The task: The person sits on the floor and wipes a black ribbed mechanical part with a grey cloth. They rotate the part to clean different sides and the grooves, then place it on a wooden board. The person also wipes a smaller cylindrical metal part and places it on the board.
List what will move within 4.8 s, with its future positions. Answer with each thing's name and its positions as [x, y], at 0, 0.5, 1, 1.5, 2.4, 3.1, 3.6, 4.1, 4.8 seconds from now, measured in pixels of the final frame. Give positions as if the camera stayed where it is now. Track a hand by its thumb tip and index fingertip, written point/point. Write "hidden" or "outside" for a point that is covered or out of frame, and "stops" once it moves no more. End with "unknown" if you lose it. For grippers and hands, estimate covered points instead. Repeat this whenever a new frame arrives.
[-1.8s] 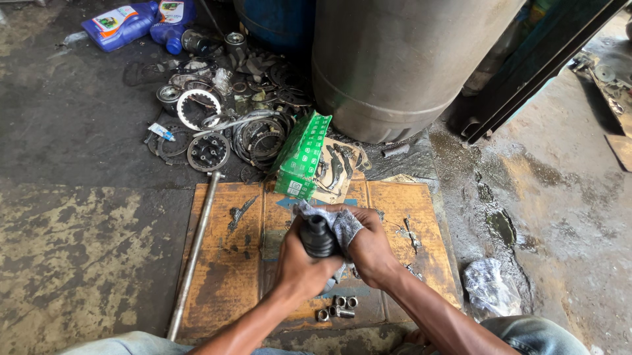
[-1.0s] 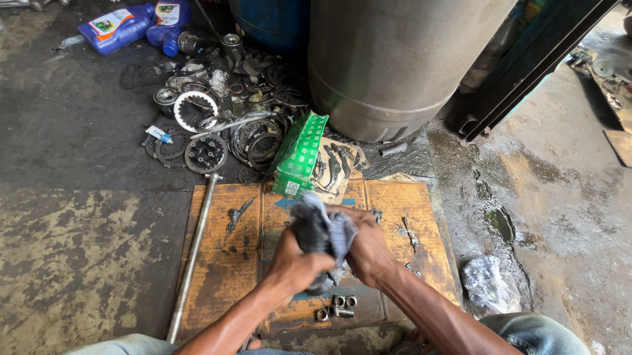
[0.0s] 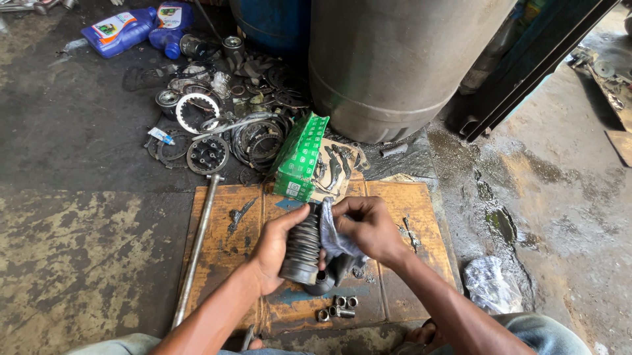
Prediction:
black ribbed rubber boot: [303, 248] [299, 262] [299, 261] [313, 276] [303, 270] [304, 250] [306, 253] [312, 258] [311, 259]
grey cloth: [339, 243] [334, 246] [337, 248] [349, 245] [341, 242] [355, 235] [334, 237] [330, 240] [333, 253]
left hand: [308, 204]/[325, 229] [320, 211]/[331, 245] [319, 205]/[333, 240] [329, 222]/[341, 270] [315, 209]/[332, 257] [302, 197]/[321, 236] [305, 202]/[322, 216] [297, 203]/[308, 225] [307, 203]/[315, 219]
right hand: [335, 222]/[327, 219] [333, 236]/[339, 227] [341, 227]/[341, 225] [339, 222]/[337, 223] [330, 230]/[331, 220] [360, 195]/[350, 194] [328, 223]/[326, 219] [316, 229]/[322, 219] [331, 226]/[322, 222]

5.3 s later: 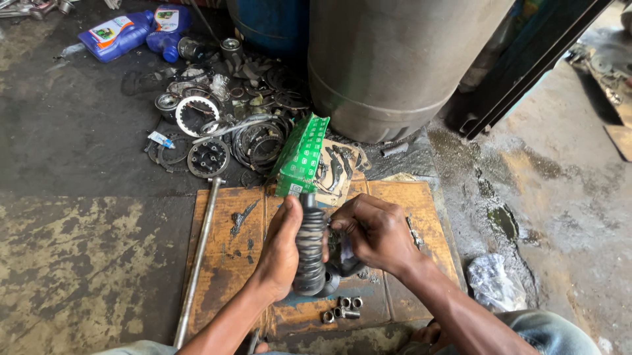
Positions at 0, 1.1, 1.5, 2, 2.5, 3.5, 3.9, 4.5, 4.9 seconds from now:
black ribbed rubber boot: [310, 247] [310, 252] [311, 247] [312, 261] [314, 262] [300, 255] [301, 233] [290, 234] [310, 238]
grey cloth: [345, 252] [338, 251] [342, 249] [334, 246] [326, 243] [338, 252] [354, 235] [306, 223] [345, 257]
left hand: [288, 200]/[318, 219] [290, 199]/[321, 227] [294, 198]/[324, 220] [305, 210]/[316, 225] [303, 210]/[323, 224] [291, 200]/[315, 214] [279, 191]/[288, 199] [289, 203]/[290, 201] [307, 213]/[298, 197]
right hand: [344, 222]/[338, 223] [354, 231]/[334, 224] [335, 223]/[336, 220] [327, 242]/[311, 230] [336, 238]/[316, 232] [349, 222]/[332, 217] [359, 189]/[350, 184] [312, 229]/[314, 218] [338, 198]/[334, 207]

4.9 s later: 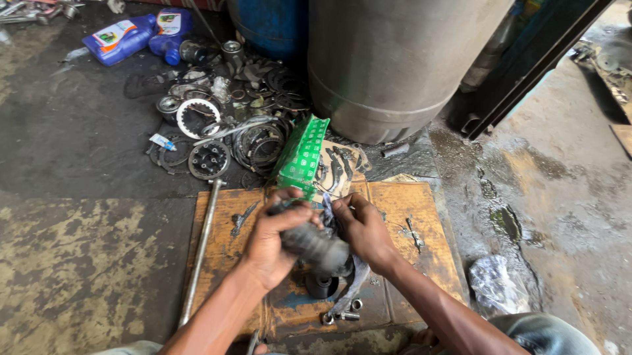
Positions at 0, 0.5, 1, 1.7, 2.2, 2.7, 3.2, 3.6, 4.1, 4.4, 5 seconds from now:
black ribbed rubber boot: [309, 240] [287, 214] [293, 225] [306, 223] [280, 214] [291, 222] [317, 241] [300, 212] [306, 253] [312, 249] [303, 237]
grey cloth: [346, 258] [353, 209] [314, 229] [338, 264] [381, 229] [376, 238] [375, 234] [348, 219] [331, 240] [335, 234] [332, 243]
left hand: [306, 214]/[297, 199] [279, 195]/[275, 195] [307, 208]/[318, 212] [324, 230]/[312, 213] [283, 195]/[279, 193] [300, 207]/[289, 197] [336, 231]/[323, 217] [314, 203]/[303, 207] [312, 280]/[303, 233] [304, 279]/[301, 271] [302, 234]/[305, 222]
right hand: [338, 200]/[335, 209] [373, 202]/[369, 171] [325, 226]/[327, 215] [361, 183]/[361, 185] [406, 179]/[396, 191] [365, 207]/[356, 203] [362, 222]/[347, 211] [327, 256]/[323, 210] [319, 252]/[316, 239] [318, 261]/[317, 244] [331, 270]/[315, 234]

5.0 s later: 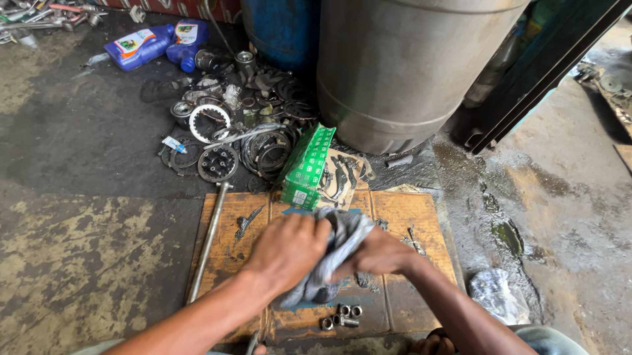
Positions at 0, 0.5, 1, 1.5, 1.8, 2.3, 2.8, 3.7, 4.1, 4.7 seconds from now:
black ribbed rubber boot: [306, 242] [299, 231] [310, 244] [312, 245] [312, 245] [311, 245] [309, 244] [326, 241] [301, 234] hidden
grey cloth: [334, 248] [363, 226] [343, 249] [363, 238] [369, 231] [353, 233] [354, 219] [350, 240] [355, 217] [339, 247]
left hand: [305, 239]/[308, 227] [292, 258]/[291, 226] [303, 266]/[299, 261] [312, 273]/[325, 262] [288, 263]/[296, 246] [309, 268]/[314, 265] [290, 264]/[291, 247] [312, 264]/[320, 251] [294, 247]/[295, 219] [301, 276]/[301, 266]
right hand: [332, 275]/[318, 240] [380, 244]/[359, 225] [344, 267]/[337, 259] [360, 234]/[364, 253] [370, 212]/[361, 205] [350, 236]/[352, 239] [350, 245]/[348, 212] [349, 227]/[341, 223] [371, 224]/[358, 203] [334, 242]/[337, 255]

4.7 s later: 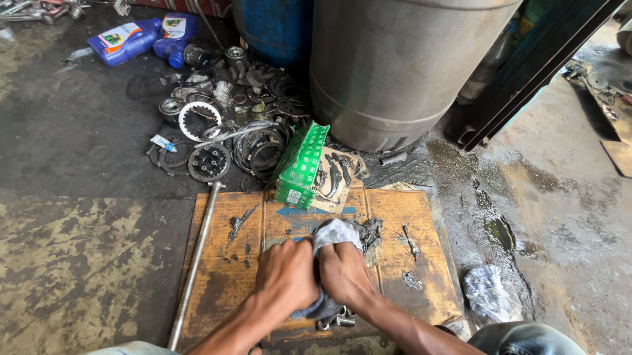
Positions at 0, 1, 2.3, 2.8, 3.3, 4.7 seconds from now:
grey cloth: [334, 247] [324, 250] [323, 247] [331, 260] [337, 262] [357, 244]
left hand: [295, 275]/[296, 265] [309, 283]/[309, 273] [301, 264]/[299, 255] [305, 247]/[306, 229] [311, 224]/[317, 213] [301, 217]/[307, 220]
right hand: [329, 241]/[331, 254] [314, 245]/[318, 255] [324, 224]/[324, 226] [335, 210]/[326, 218] [344, 201]/[324, 213] [359, 226]/[346, 217]

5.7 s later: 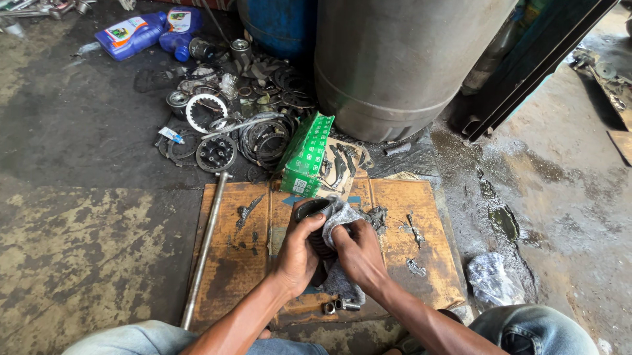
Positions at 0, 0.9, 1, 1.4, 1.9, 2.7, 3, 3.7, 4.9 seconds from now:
black ribbed rubber boot: [317, 235] [331, 234] [332, 234] [330, 238] [328, 240] [332, 247] [347, 248] [331, 240] [338, 261]
grey cloth: [342, 239] [346, 266] [346, 265] [347, 272] [339, 284] [335, 217] [358, 247] [356, 253] [326, 209]
left hand: [318, 217]/[324, 203] [330, 212]/[330, 206] [328, 212]/[331, 208] [320, 215]/[331, 210] [309, 211]/[332, 219] [319, 212]/[314, 224] [331, 226]/[329, 231] [316, 211]/[314, 219] [315, 227]/[323, 222]
right hand: [337, 229]/[338, 236] [349, 212]/[339, 226] [351, 212]/[339, 224] [350, 221]/[328, 227] [342, 213]/[319, 227] [338, 222]/[341, 227] [346, 220]/[339, 222] [349, 211]/[334, 216] [338, 246]/[335, 242]

